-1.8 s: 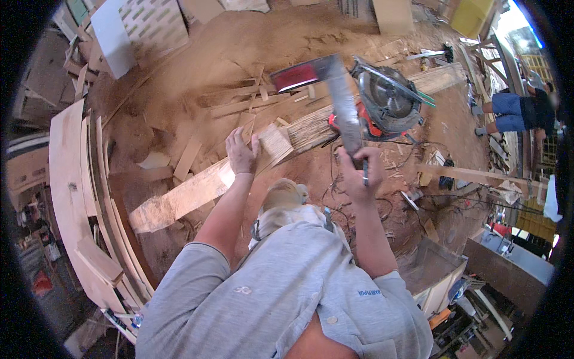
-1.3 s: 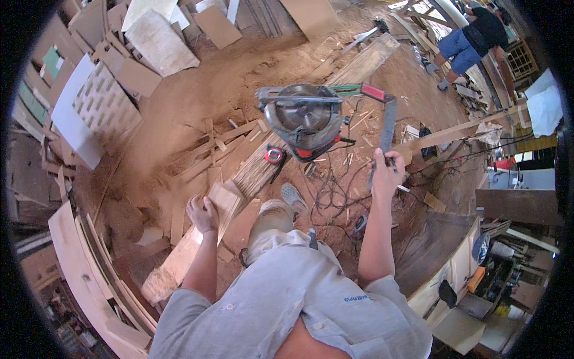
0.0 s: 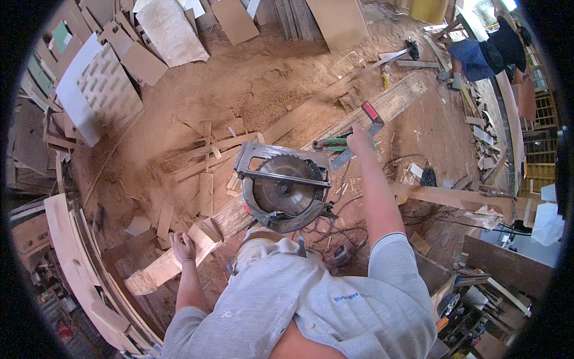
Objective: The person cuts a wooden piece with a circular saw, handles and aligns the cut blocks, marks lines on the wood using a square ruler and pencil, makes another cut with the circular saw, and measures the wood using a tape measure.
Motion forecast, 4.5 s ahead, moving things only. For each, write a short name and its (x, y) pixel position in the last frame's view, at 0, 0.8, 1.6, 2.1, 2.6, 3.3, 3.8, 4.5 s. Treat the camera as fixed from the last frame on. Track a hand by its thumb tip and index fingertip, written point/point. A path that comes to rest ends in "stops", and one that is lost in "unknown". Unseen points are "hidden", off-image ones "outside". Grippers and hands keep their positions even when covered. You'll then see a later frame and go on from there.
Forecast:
left hand: (184, 234)/(183, 236) (184, 232)/(183, 234) (185, 224)/(184, 226) (197, 244)/(177, 231) (208, 256)/(185, 231) stops
right hand: (352, 134)/(352, 128) (355, 152)/(361, 144) (319, 246)/(322, 243) (271, 252)/(275, 246) (247, 247)/(252, 240) (255, 238)/(260, 231) (263, 235)/(267, 230) (268, 236)/(271, 230)

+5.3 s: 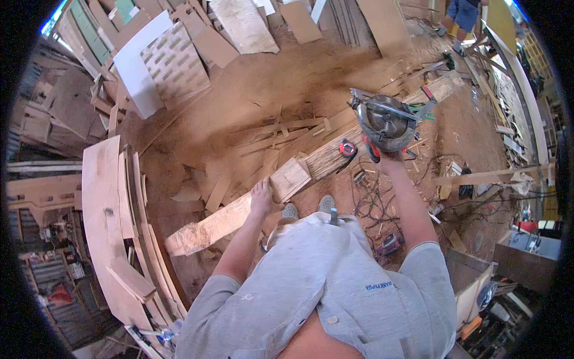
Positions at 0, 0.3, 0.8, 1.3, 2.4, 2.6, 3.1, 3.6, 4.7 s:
red circular saw: (387, 125) (384, 127) (383, 125) (383, 125) (288, 212) (296, 208) stops
short stacked wooden boards: (287, 180) (284, 184) (246, 212) (259, 202) (267, 195) stops
left hand: (283, 206)/(267, 176) (279, 210)/(261, 182) (248, 236)/(228, 211) (259, 223)/(240, 198) (263, 199)/(247, 193) (262, 198)/(248, 191) (260, 195)/(249, 191) stops
right hand: (376, 156)/(375, 137) (370, 160)/(369, 134) (375, 163)/(373, 135) (372, 154)/(370, 135) (325, 206)/(320, 207) (340, 191)/(323, 202) (342, 183)/(323, 202) (345, 188)/(329, 208) (344, 187)/(329, 208)

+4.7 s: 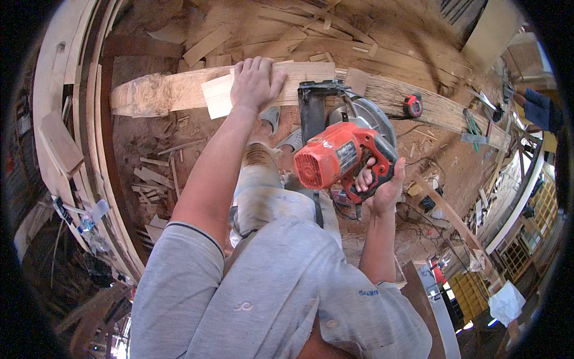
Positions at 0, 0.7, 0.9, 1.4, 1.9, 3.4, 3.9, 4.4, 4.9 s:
red circular saw: (346, 144) (347, 143) (347, 143) (347, 141) (347, 140) (348, 134) (348, 132) (349, 128) (349, 127)
right hand: (407, 159)/(371, 162) (409, 157)/(372, 160) (409, 157)/(372, 160) (409, 156)/(371, 159) (408, 156)/(372, 158) (412, 150)/(374, 152) (413, 147)/(375, 149) (414, 144)/(375, 146) (414, 141)/(375, 143)

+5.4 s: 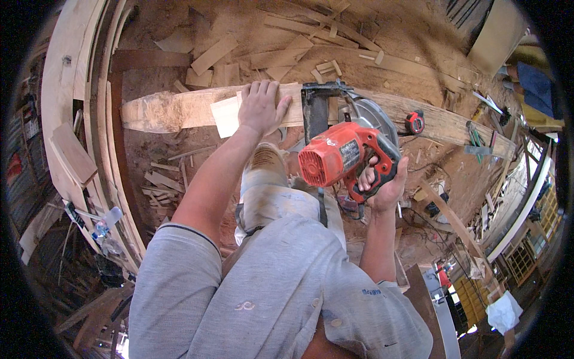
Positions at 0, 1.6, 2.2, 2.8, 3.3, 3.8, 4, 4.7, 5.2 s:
red circular saw: (349, 144) (346, 146) (345, 158) (347, 149) (348, 151) (348, 148) (347, 145) (348, 142) (349, 141)
left hand: (289, 98)/(276, 84) (287, 96)/(273, 84) (287, 92)/(273, 81) (285, 88)/(273, 85) (285, 89)/(276, 83) (286, 90)/(277, 86) (287, 92)/(278, 87) stops
right hand: (411, 159)/(374, 159) (407, 161)/(368, 158) (402, 174)/(364, 172) (406, 165)/(368, 165) (406, 168)/(370, 169) (407, 165)/(370, 164) (407, 163)/(370, 162) (409, 162)/(372, 161) (410, 160)/(373, 158)

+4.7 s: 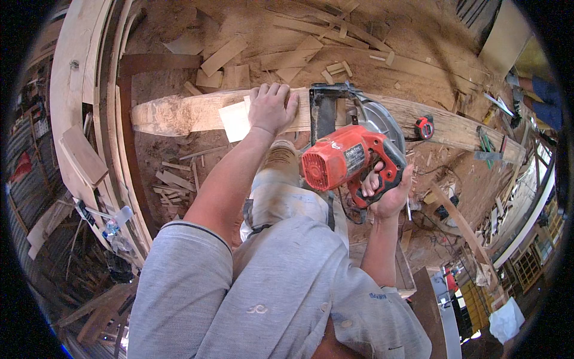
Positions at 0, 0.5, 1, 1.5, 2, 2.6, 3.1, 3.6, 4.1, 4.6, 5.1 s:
red circular saw: (355, 146) (356, 145) (356, 141) (356, 137) (357, 133) (358, 128) (356, 121) (356, 117) (355, 114) (355, 108) (354, 99)
right hand: (416, 167)/(379, 166) (418, 166)/(380, 163) (418, 161)/(381, 158) (419, 156)/(381, 155) (421, 150)/(382, 151) (422, 143)/(384, 144) (422, 136)/(384, 137) (423, 130)/(384, 131) (423, 125)/(384, 128) (422, 118)/(383, 121) (423, 108)/(383, 111)

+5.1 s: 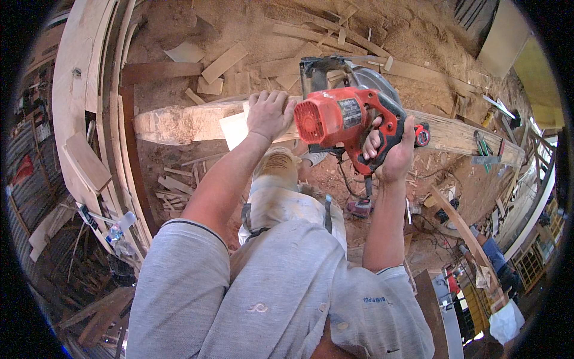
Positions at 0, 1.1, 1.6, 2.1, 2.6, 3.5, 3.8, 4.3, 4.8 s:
red circular saw: (349, 110) (350, 134) (351, 136) (352, 130) (354, 103) (476, 160) (471, 152) (467, 147) (468, 146)
short stacked wooden boards: (293, 117) (294, 114) (295, 114) (293, 115) (291, 124) (298, 123) (296, 125) (362, 152) (370, 139)
left hand: (293, 104)/(286, 97) (290, 96)/(283, 93) (292, 96)/(283, 94) (292, 98)/(284, 95) (291, 98)/(282, 96) (285, 96)/(276, 100) (308, 97)/(321, 117) (399, 118)/(399, 166) (383, 129)/(388, 149)
right hand: (416, 118)/(377, 122) (415, 141)/(375, 144) (414, 147)/(374, 149) (416, 139)/(377, 141) (414, 120)/(377, 114) (456, 159)/(468, 154) (442, 159)/(454, 150) (442, 159)/(448, 143) (441, 158)/(453, 144)

